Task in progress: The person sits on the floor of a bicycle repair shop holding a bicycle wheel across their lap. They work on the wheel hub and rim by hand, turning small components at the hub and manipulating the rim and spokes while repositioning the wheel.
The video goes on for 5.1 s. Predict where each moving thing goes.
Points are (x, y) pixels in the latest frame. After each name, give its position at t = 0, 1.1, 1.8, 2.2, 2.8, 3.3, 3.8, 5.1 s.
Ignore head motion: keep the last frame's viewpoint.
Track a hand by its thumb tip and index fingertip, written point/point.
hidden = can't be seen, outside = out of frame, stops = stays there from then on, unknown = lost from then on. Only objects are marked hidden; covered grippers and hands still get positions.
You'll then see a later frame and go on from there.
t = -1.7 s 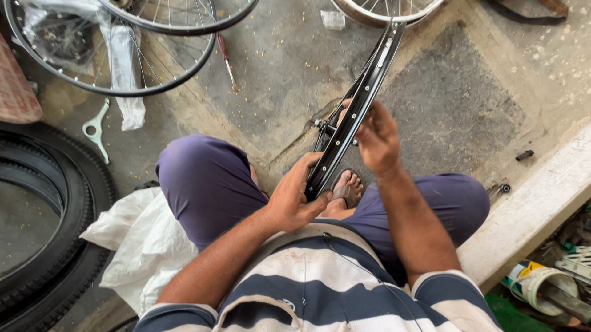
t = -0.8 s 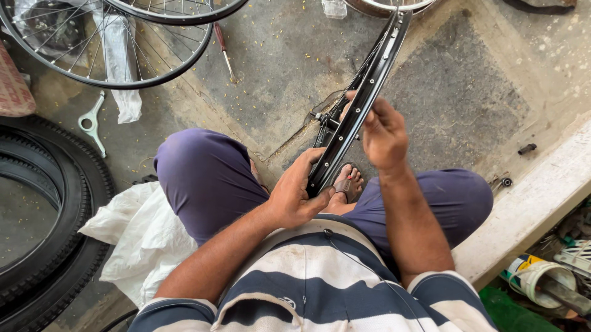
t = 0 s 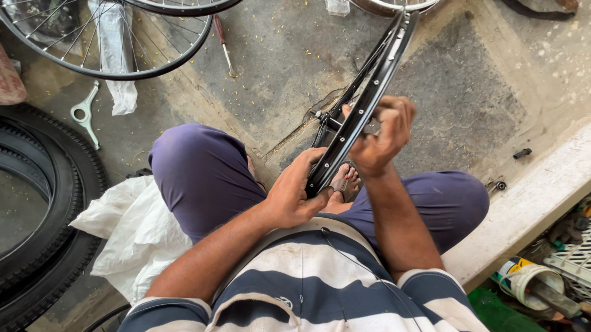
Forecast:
black spoked bicycle wheel: (360, 105) (337, 111) (348, 106) (343, 100) (348, 104) stops
small round metal spoke wrench: (371, 127) (386, 97) (362, 122) (358, 128) (351, 138) (342, 130) (334, 123) (359, 134)
left hand: (326, 192)/(331, 150) (316, 182)/(307, 146) (328, 171)/(318, 137) (327, 167)/(314, 128) (334, 170)/(310, 132) (337, 173)/(308, 129) stops
right hand: (350, 113)/(366, 120) (396, 106)/(397, 98) (369, 134)/(370, 120) (343, 117)/(333, 109) (321, 122)/(347, 132) (350, 132)/(337, 109) (342, 133)/(342, 126) (321, 131)/(345, 115)

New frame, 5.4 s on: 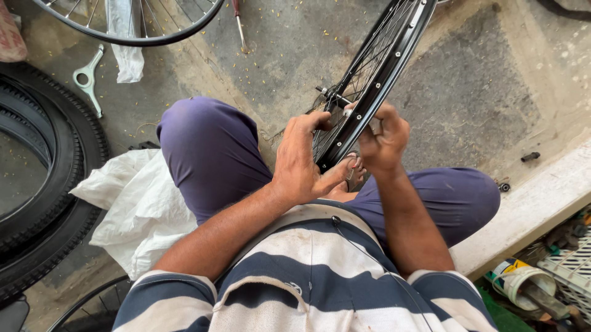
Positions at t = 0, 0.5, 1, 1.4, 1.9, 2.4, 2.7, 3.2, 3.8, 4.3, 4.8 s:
black spoked bicycle wheel: (369, 92) (368, 95) (365, 94) (367, 93) (362, 91) (362, 92) (365, 91) (363, 89) (349, 92) (368, 90) (357, 89)
small round metal spoke wrench: (349, 112) (378, 122) (377, 122) (376, 121) hidden hidden hidden (375, 113) (381, 70) (387, 100) (379, 81)
left hand: (350, 163)/(325, 114) (350, 162)/(327, 115) (348, 161)/(325, 114) (348, 162)/(327, 117) (362, 138)/(348, 83) (330, 178)/(330, 146) (331, 180)/(331, 149) (331, 179)/(330, 147) (324, 169)/(312, 129) (348, 157)/(340, 121) (337, 158)/(330, 122)
right hand: (355, 115)/(361, 112) (349, 111)/(354, 104) (370, 116)/(357, 100) (349, 113)/(355, 103) (366, 104)/(366, 102) (365, 111)/(369, 100) (379, 102)/(358, 88) (351, 112)/(361, 97) (394, 80)/(397, 69) (391, 113)/(395, 101) (380, 97)/(386, 85)

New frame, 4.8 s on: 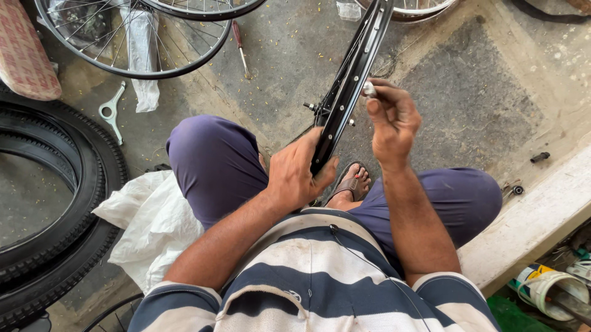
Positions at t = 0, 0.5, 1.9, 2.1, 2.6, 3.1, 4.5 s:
small round metal spoke wrench: (368, 89) hidden (340, 88) (367, 86) (362, 104) (358, 121) hidden
left hand: (335, 163)/(325, 130) (327, 175)/(316, 143) (325, 178)/(319, 134) (328, 162)/(319, 113) (332, 160)/(306, 95) (335, 160)/(307, 95) (340, 159)/(311, 97)
right hand: (371, 104)/(375, 92) (356, 88)/(336, 75) (369, 87)/(358, 82) (377, 98)/(374, 87) (348, 109)/(330, 94) (345, 108)/(346, 105) (344, 123)/(332, 96)

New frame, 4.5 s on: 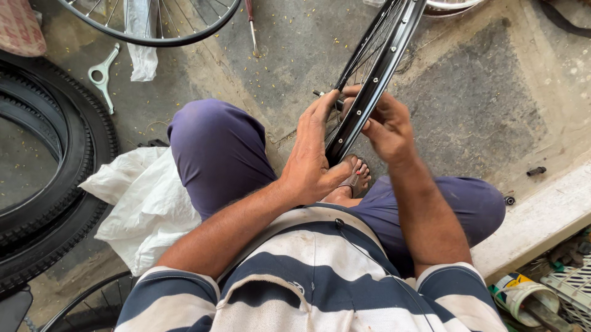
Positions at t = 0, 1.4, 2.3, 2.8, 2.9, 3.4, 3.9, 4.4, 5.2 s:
small round metal spoke wrench: hidden (373, 126) (374, 127) (376, 125) (376, 125) (377, 123) (372, 105) (372, 111) (373, 121)
left hand: (350, 161)/(330, 93) (348, 164)/(330, 92) (352, 165)/(330, 93) (355, 164)/(331, 94) (356, 163)/(331, 93) (352, 166)/(332, 99) (333, 159)/(335, 105) (350, 160)/(332, 84) (349, 169)/(332, 101)
right hand: (360, 123)/(350, 92) (367, 115)/(375, 120) (352, 117)/(375, 119) (364, 121)/(354, 98) (356, 125)/(356, 105) (354, 108)/(366, 106) (378, 113)/(380, 101) (364, 118)/(352, 94) (354, 110)/(363, 104)

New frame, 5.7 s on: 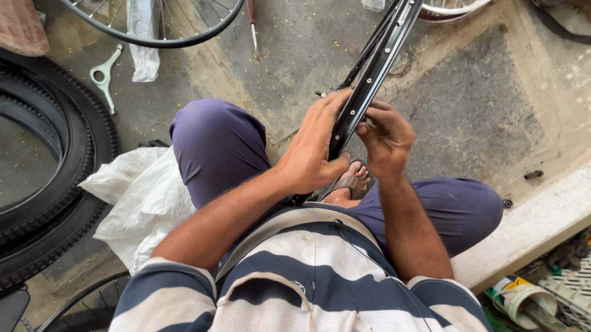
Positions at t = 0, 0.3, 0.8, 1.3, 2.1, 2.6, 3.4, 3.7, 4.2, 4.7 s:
left hand: (348, 151)/(352, 82) (346, 156)/(331, 86) (365, 163)/(333, 89) (362, 160)/(328, 89) (362, 161)/(331, 90) (364, 163)/(334, 91) (362, 160)/(330, 90) stops
right hand: (362, 125)/(365, 111) (367, 107)/(349, 95) (346, 114)/(370, 121) (364, 114)/(350, 91) (358, 117)/(358, 110) (341, 121)/(374, 122) (371, 113)/(361, 101) (367, 110)/(352, 101) (352, 128)/(353, 106) (352, 117)/(359, 110)

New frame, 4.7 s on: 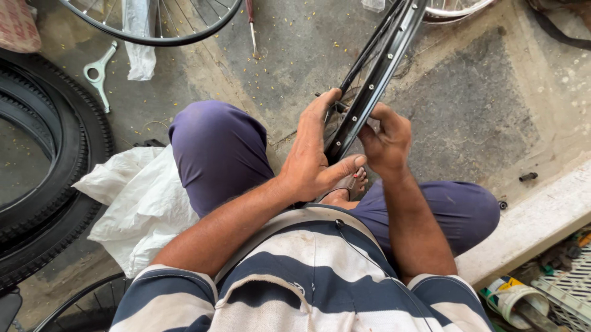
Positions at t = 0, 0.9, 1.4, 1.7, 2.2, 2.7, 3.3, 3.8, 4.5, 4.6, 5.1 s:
black spoked bicycle wheel: (368, 90) (361, 96) (364, 92) (365, 92) (359, 103) (371, 97) (367, 100) (361, 94) (356, 101) (353, 98) (365, 96)
small round metal spoke wrench: hidden hidden (371, 113) hidden hidden hidden (354, 104) (366, 115) (381, 90) (384, 86) hidden
left hand: (361, 163)/(330, 92) (347, 175)/(328, 121) (352, 154)/(351, 89) (354, 156)/(344, 82) (330, 186)/(336, 131) (354, 168)/(351, 95) (348, 175)/(336, 112) (346, 154)/(351, 82) (333, 185)/(340, 126) (328, 175)/(331, 127) (348, 161)/(336, 86)
right hand: (352, 120)/(358, 112) (348, 126)/(358, 114) (376, 118)/(383, 108) (370, 109)/(360, 98) (365, 91)/(354, 86) (370, 122)/(373, 113) (386, 110)/(381, 97) (362, 126)/(371, 109) (374, 103)/(376, 91) (390, 96)/(397, 85) (371, 107)/(356, 93)

